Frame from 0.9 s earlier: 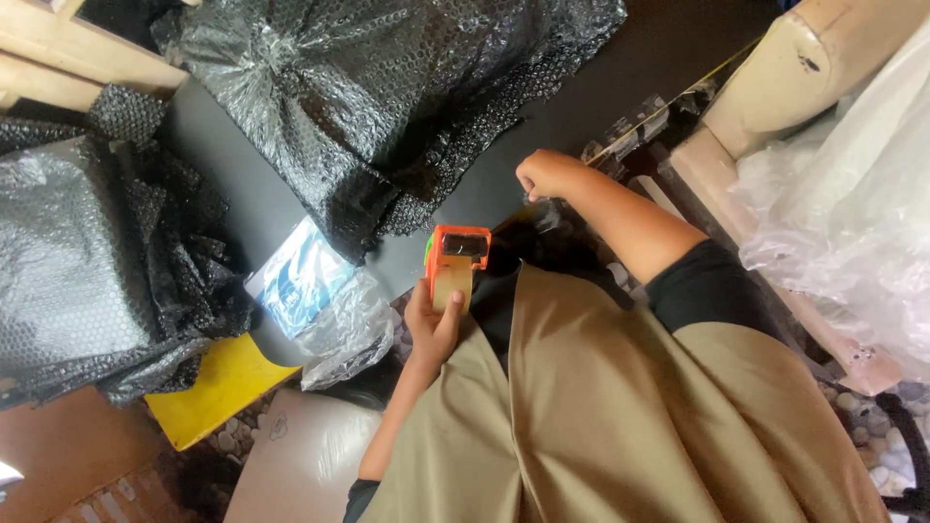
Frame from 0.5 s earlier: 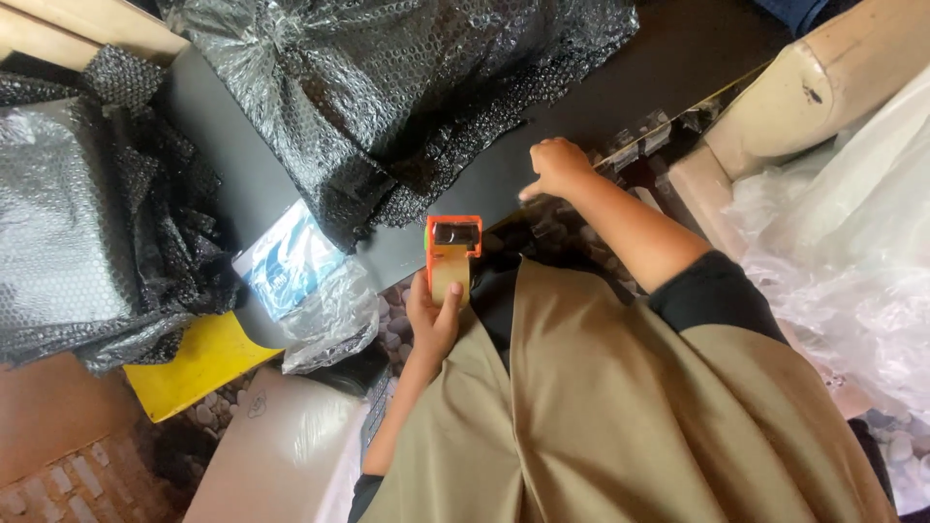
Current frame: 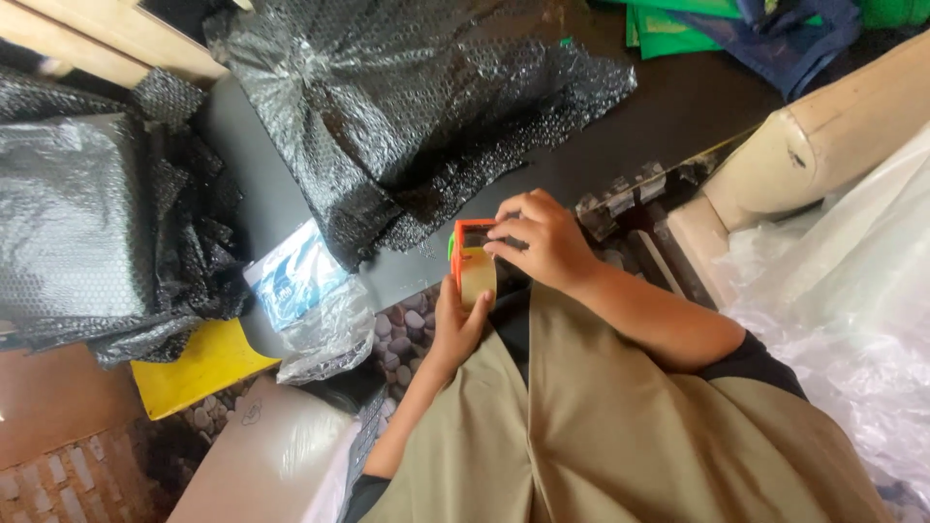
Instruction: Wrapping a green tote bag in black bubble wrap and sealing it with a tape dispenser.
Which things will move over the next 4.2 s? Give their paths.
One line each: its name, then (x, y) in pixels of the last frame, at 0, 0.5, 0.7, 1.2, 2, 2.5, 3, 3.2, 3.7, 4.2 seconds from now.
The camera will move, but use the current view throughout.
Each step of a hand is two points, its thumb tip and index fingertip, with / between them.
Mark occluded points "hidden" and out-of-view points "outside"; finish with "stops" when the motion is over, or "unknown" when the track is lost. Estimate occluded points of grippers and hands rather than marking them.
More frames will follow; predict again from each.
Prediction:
orange tape dispenser: (474, 260) (462, 258) (456, 270) (452, 290) (461, 296) (452, 291) (374, 304) (349, 326) (322, 306) (302, 292)
strip of clear tape: hidden hidden hidden (460, 261) (514, 245) (535, 239) (502, 237) (482, 262) (496, 247) (500, 240)
left hand: (489, 290)/(467, 291) (472, 289)/(454, 298) (465, 299)/(447, 303) (451, 324)/(436, 311) (461, 326)/(441, 331) (463, 318)/(448, 310) (387, 326)/(380, 328) (363, 344)/(360, 348) (340, 320)/(331, 331) (326, 290)/(305, 300)
right hand: (485, 248)/(488, 231) (465, 275)/(477, 273) (453, 280)/(466, 275) (461, 251)/(480, 250) (479, 262)/(499, 270) (537, 239)/(549, 243) (506, 241)/(512, 231) (486, 266)/(490, 256) (493, 250)/(499, 243) (497, 242)/(510, 222)

